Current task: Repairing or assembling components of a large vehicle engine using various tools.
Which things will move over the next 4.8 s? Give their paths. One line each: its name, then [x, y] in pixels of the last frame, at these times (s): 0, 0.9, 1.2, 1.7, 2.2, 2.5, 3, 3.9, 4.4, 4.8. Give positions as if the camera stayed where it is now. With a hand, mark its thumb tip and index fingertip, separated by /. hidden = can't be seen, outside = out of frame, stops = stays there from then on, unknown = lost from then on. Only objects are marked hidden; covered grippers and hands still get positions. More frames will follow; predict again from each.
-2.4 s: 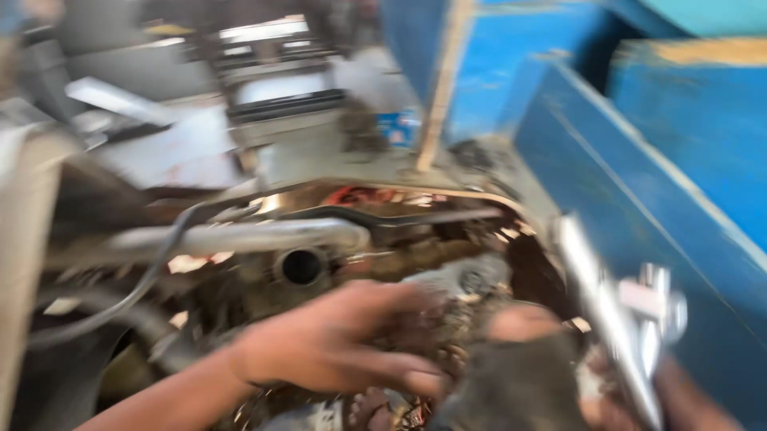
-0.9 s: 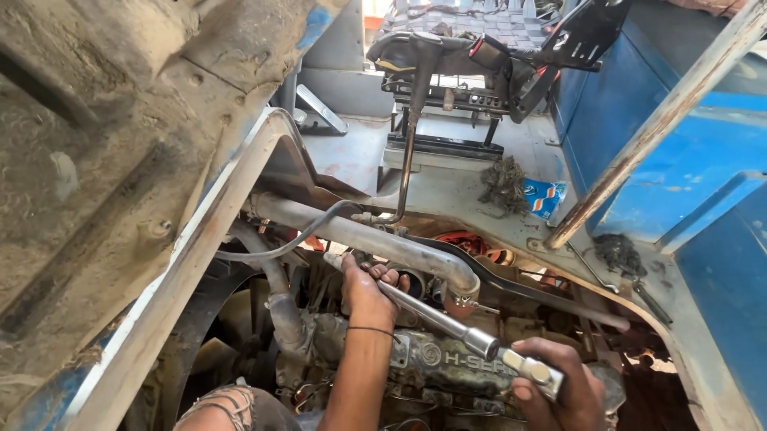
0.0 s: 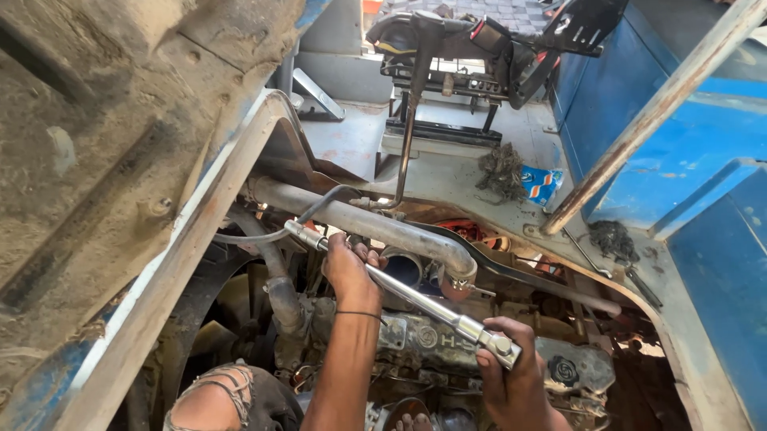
chrome T-handle socket wrench: [419, 300] [451, 267] [465, 289] [486, 261] [443, 261] [442, 261] [437, 264] [423, 246] [453, 264] [434, 258]
left hand: [339, 231]/[348, 245] [364, 204]/[376, 222] [393, 228]/[400, 239] [410, 298]/[402, 297] [421, 307]/[411, 300] [414, 307]/[408, 303] [415, 302]/[403, 300] [414, 282]/[407, 279] [431, 226]/[412, 230] [432, 230]/[412, 229]
right hand: [483, 347]/[496, 321] [519, 308]/[480, 302] [505, 307]/[501, 296] [470, 263]/[461, 248] [428, 263]/[425, 254] [429, 266]/[425, 256] [421, 265]/[421, 262] [415, 246]/[427, 228] [477, 284]/[471, 283] [450, 276]/[446, 276]

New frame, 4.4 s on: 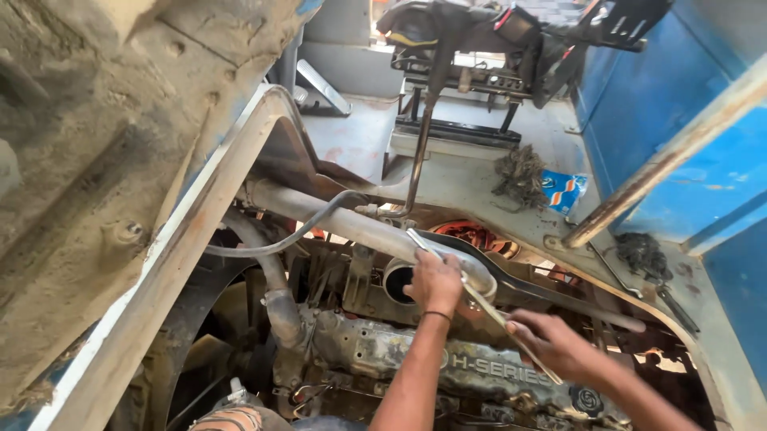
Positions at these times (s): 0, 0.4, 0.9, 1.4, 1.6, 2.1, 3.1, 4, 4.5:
chrome T-handle socket wrench: [477, 297] [455, 290] [450, 278] [454, 263] [452, 272] [446, 282] [449, 287] [451, 281] [467, 284]
left hand: [452, 254]/[431, 256] [454, 258]/[431, 254] [471, 267]/[455, 259] [471, 259]/[453, 250] [473, 261]/[455, 257] [465, 275]/[450, 264] [471, 283]/[447, 280] [481, 286]/[459, 274] [480, 292]/[465, 275]
right hand: [505, 322]/[497, 319] [474, 312]/[468, 310] [504, 298]/[486, 314] [486, 293]/[474, 296] [478, 295]/[467, 298] [492, 291]/[470, 309] [499, 261]/[482, 258] [499, 295]/[503, 290] [483, 269]/[493, 259]

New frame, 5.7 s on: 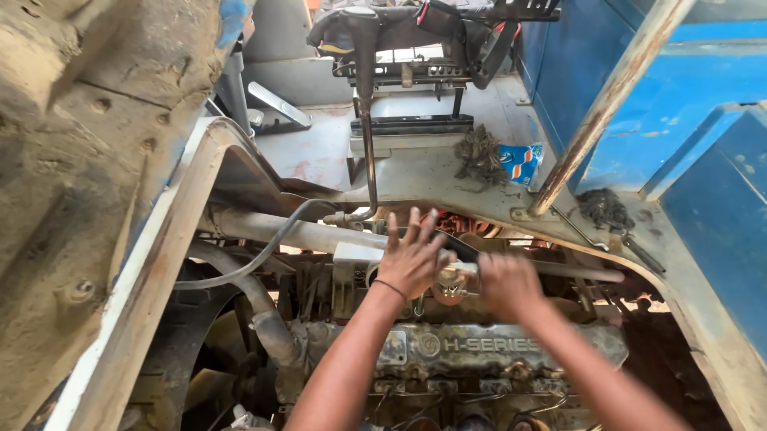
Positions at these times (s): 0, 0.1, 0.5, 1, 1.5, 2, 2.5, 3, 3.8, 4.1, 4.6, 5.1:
chrome T-handle socket wrench: [446, 265] [438, 263] [399, 265] [425, 263] [412, 263] [430, 264] [412, 270] [410, 261] [422, 251] [428, 243] [557, 282] [580, 313]
left hand: [448, 255]/[444, 236] [450, 243]/[442, 212] [435, 246]/[412, 238] [439, 237]/[438, 206] [431, 249]/[427, 231] [442, 295]/[445, 263] [437, 245]/[416, 200] [432, 262]/[427, 245] [422, 249]/[414, 244] [417, 263]/[412, 248] [542, 310]/[525, 296] [569, 329]/[554, 319]
right hand: [466, 278]/[485, 272] [457, 308]/[471, 306] [395, 360]/[395, 343] [429, 293]/[436, 300] [421, 282]/[428, 255] [449, 300]/[458, 318] [426, 278]/[422, 306] [429, 286]/[426, 296] [439, 254]/[476, 257] [437, 240]/[464, 230] [575, 301]/[595, 270] [596, 330]/[609, 303]

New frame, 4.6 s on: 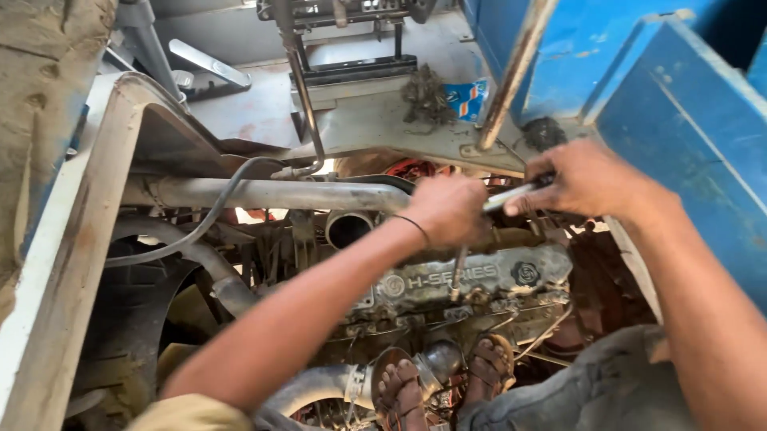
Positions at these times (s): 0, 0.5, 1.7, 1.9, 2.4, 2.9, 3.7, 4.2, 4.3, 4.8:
chrome T-handle socket wrench: [491, 204] [520, 235] [525, 246] [520, 254] [496, 237] [524, 253] [516, 236] [517, 247] [523, 248] [530, 252]
left hand: [478, 231]/[464, 221] [511, 251]/[499, 244] [529, 238]/[514, 209] [520, 267]/[513, 260] [495, 236]/[470, 215] [548, 220]/[556, 222] [500, 202]/[484, 203] [532, 213]/[541, 200] [528, 222]/[539, 203] [508, 280]/[474, 251]
right hand: [506, 218]/[526, 189] [534, 247]/[546, 223] [556, 256]/[497, 218] [521, 256]/[502, 241] [495, 242]/[504, 237] [523, 249]/[534, 207] [514, 253]/[520, 243] [506, 243]/[519, 219] [526, 248]/[511, 214] [518, 259]/[522, 253]

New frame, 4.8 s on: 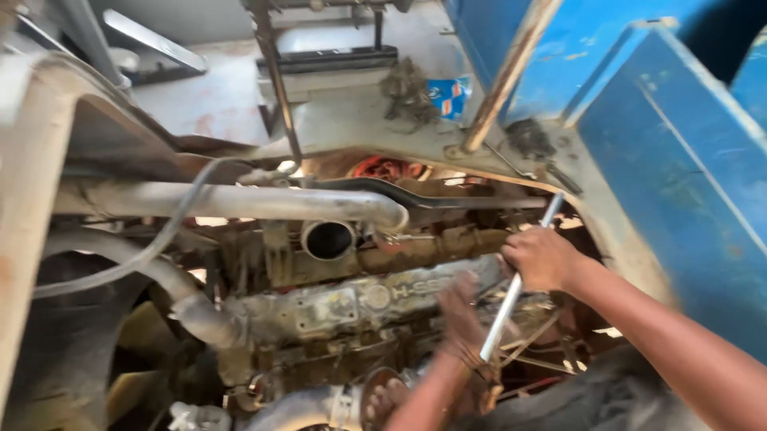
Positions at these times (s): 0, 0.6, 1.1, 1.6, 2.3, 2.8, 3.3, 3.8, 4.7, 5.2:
chrome T-handle socket wrench: [524, 269] [529, 265] [525, 270] [527, 277] [478, 254] [359, 296] [366, 303] [371, 283] [356, 301] [364, 293]
left hand: [506, 303]/[467, 269] [504, 203]/[510, 215] [524, 206]/[534, 202] [548, 214]/[550, 218] [453, 314]/[458, 285] [378, 321]/[373, 309] [381, 315]/[376, 308] [389, 291]/[380, 298] [382, 290]/[372, 287] [385, 317]/[375, 318]
right hand: [512, 277]/[515, 270] [511, 271]/[524, 270] [507, 279]/[516, 278] [515, 295]/[524, 293] [458, 266]/[468, 256] [363, 319]/[356, 295] [376, 309]/[356, 304] [371, 294]/[351, 253] [367, 304]/[367, 285] [357, 326]/[378, 281]

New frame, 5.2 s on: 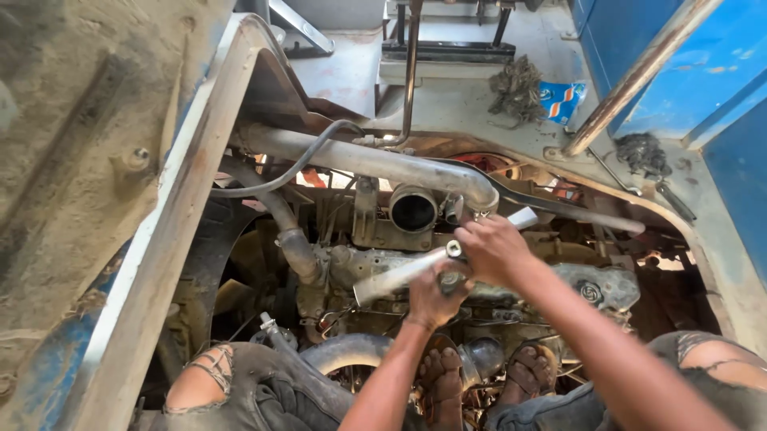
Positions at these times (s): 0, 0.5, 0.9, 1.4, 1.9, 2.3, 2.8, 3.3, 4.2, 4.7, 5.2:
chrome T-handle socket wrench: [452, 250] [456, 242] [451, 241] [446, 237] [467, 249] [468, 256] [445, 242] [422, 253] [439, 218] [441, 230] [437, 237]
left hand: [466, 276]/[458, 275] [463, 206]/[464, 209] [482, 237]/[456, 209] [446, 245]/[438, 219] [460, 253]/[454, 234] [459, 260]/[463, 235] [449, 243]/[448, 194] [437, 232]/[423, 216] [444, 241]/[439, 233] [440, 234]/[437, 240] [442, 241]/[441, 246]
right hand: [442, 275]/[467, 243] [457, 249]/[450, 268] [448, 260]/[447, 265] [448, 228]/[459, 222] [481, 267]/[497, 263] [477, 275]/[485, 269] [449, 285]/[464, 298] [411, 290]/[419, 304] [454, 230]/[450, 213] [450, 228]/[446, 223] [449, 233]/[445, 227]

